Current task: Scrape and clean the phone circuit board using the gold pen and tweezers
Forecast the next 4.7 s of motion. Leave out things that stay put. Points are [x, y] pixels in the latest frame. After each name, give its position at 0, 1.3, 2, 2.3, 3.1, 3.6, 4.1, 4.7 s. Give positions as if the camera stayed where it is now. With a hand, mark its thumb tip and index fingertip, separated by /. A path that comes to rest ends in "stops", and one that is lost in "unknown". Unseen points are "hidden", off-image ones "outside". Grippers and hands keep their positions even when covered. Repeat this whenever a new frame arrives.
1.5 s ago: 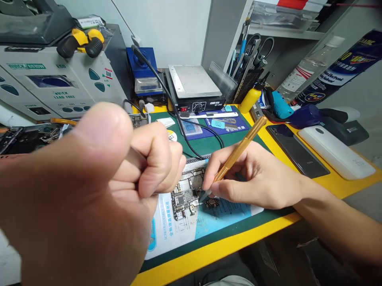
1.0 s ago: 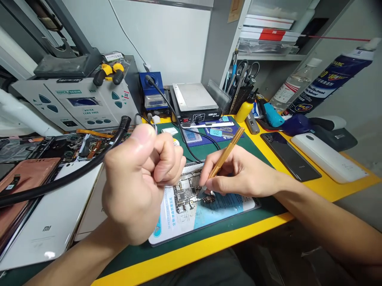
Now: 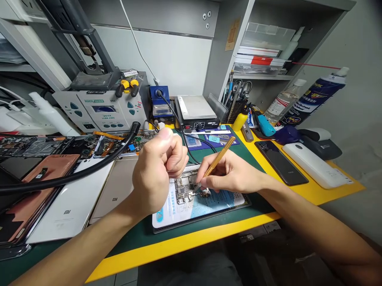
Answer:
left hand: [184, 120]/[168, 167] [175, 122]/[168, 165] [185, 122]/[171, 166] [187, 123]/[171, 165] [184, 124]/[172, 164] [178, 124]/[169, 165] [176, 127]/[168, 164] [174, 127]/[165, 163]
right hand: [202, 188]/[200, 183] [201, 184]/[204, 183] [201, 183]/[206, 181] [201, 182]/[205, 181] [199, 181]/[205, 180] [196, 184]/[201, 183] [193, 183]/[199, 182] [191, 195]/[197, 191]

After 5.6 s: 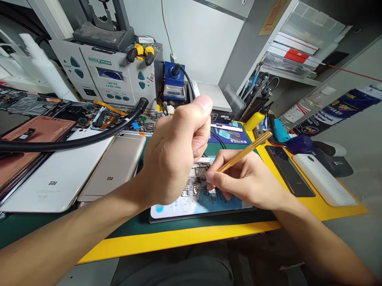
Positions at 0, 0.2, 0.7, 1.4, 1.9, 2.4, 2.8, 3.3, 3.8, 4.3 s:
gold pen-shaped scraper knife: [239, 157] [242, 156] [241, 157] [240, 157] [239, 157] [239, 157] [238, 157] [237, 158] [228, 164] [227, 165]
left hand: [203, 101]/[186, 146] [204, 99]/[186, 148] [201, 100]/[186, 146] [200, 102]/[185, 146] [202, 104]/[186, 143] [203, 104]/[188, 145] [205, 99]/[189, 146] [204, 101]/[190, 142] [206, 102]/[195, 136] [207, 104]/[200, 132]
right hand: [201, 184]/[212, 180] [205, 184]/[213, 180] [206, 180]/[213, 179] [205, 182]/[211, 180] [204, 180]/[211, 179] [203, 182]/[210, 181] [200, 182]/[210, 181] [199, 187]/[210, 182] [193, 196]/[202, 188] [192, 197]/[201, 188]

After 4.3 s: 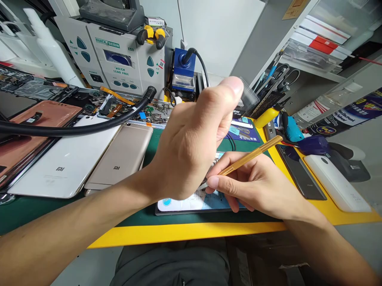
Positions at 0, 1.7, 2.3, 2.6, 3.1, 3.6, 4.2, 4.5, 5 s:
gold pen-shaped scraper knife: [243, 161] [254, 151] [254, 150] [256, 149] stops
left hand: [232, 90]/[222, 122] [234, 99]/[214, 130] [243, 85]/[211, 140] [237, 83]/[215, 133] [238, 83]/[211, 138] [237, 86]/[213, 135] [245, 84]/[208, 138] [241, 82]/[207, 141] [256, 73]/[206, 142]
right hand: [204, 193]/[212, 184] [209, 181]/[225, 175] [214, 179]/[229, 173] [214, 177]/[231, 172] [212, 176]/[229, 172] [213, 175]/[230, 172] [214, 177]/[232, 174] [215, 175]/[231, 171] [218, 174]/[229, 170]

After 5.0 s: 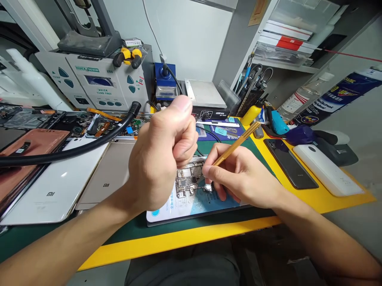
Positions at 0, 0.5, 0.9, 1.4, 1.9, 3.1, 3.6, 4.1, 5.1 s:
gold pen-shaped scraper knife: [231, 149] [232, 148] [229, 148] [231, 145] [245, 136] [243, 132] [244, 133] [246, 133] [234, 138]
left hand: [198, 92]/[172, 154] [197, 65]/[175, 155] [190, 90]/[169, 154] [176, 98]/[167, 152] [179, 91]/[157, 153] [185, 94]/[199, 99] [178, 89]/[201, 121] [199, 96]/[206, 99] [178, 87]/[189, 132]
right hand: [200, 178]/[210, 174] [204, 176]/[212, 174] [206, 172]/[213, 175] [207, 172]/[212, 173] [215, 154]/[220, 158] [210, 137]/[212, 153] unknown

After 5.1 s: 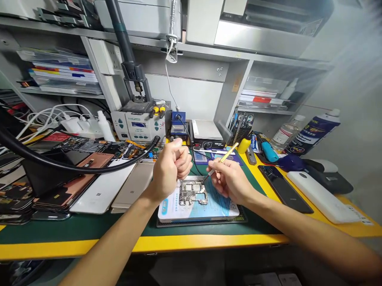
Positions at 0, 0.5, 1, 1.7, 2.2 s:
left hand: [184, 134]/[189, 154] [179, 140]/[173, 165] [187, 137]/[174, 167] [187, 135]/[175, 165] [188, 131]/[175, 163]
right hand: [205, 160]/[204, 168] [207, 163]/[211, 173] [207, 163]/[212, 172] [204, 169]/[208, 173] [201, 168]/[205, 174]

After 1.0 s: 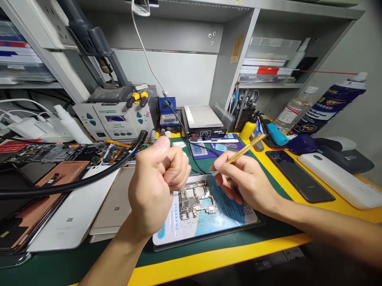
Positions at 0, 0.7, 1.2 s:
gold pen-shaped scraper knife: [239, 155] [234, 157] [229, 157]
left hand: [176, 131]/[163, 181] [176, 127]/[164, 177] [178, 121]/[163, 174]
right hand: [211, 162]/[217, 172] [207, 170]/[213, 175] [202, 168]/[208, 175]

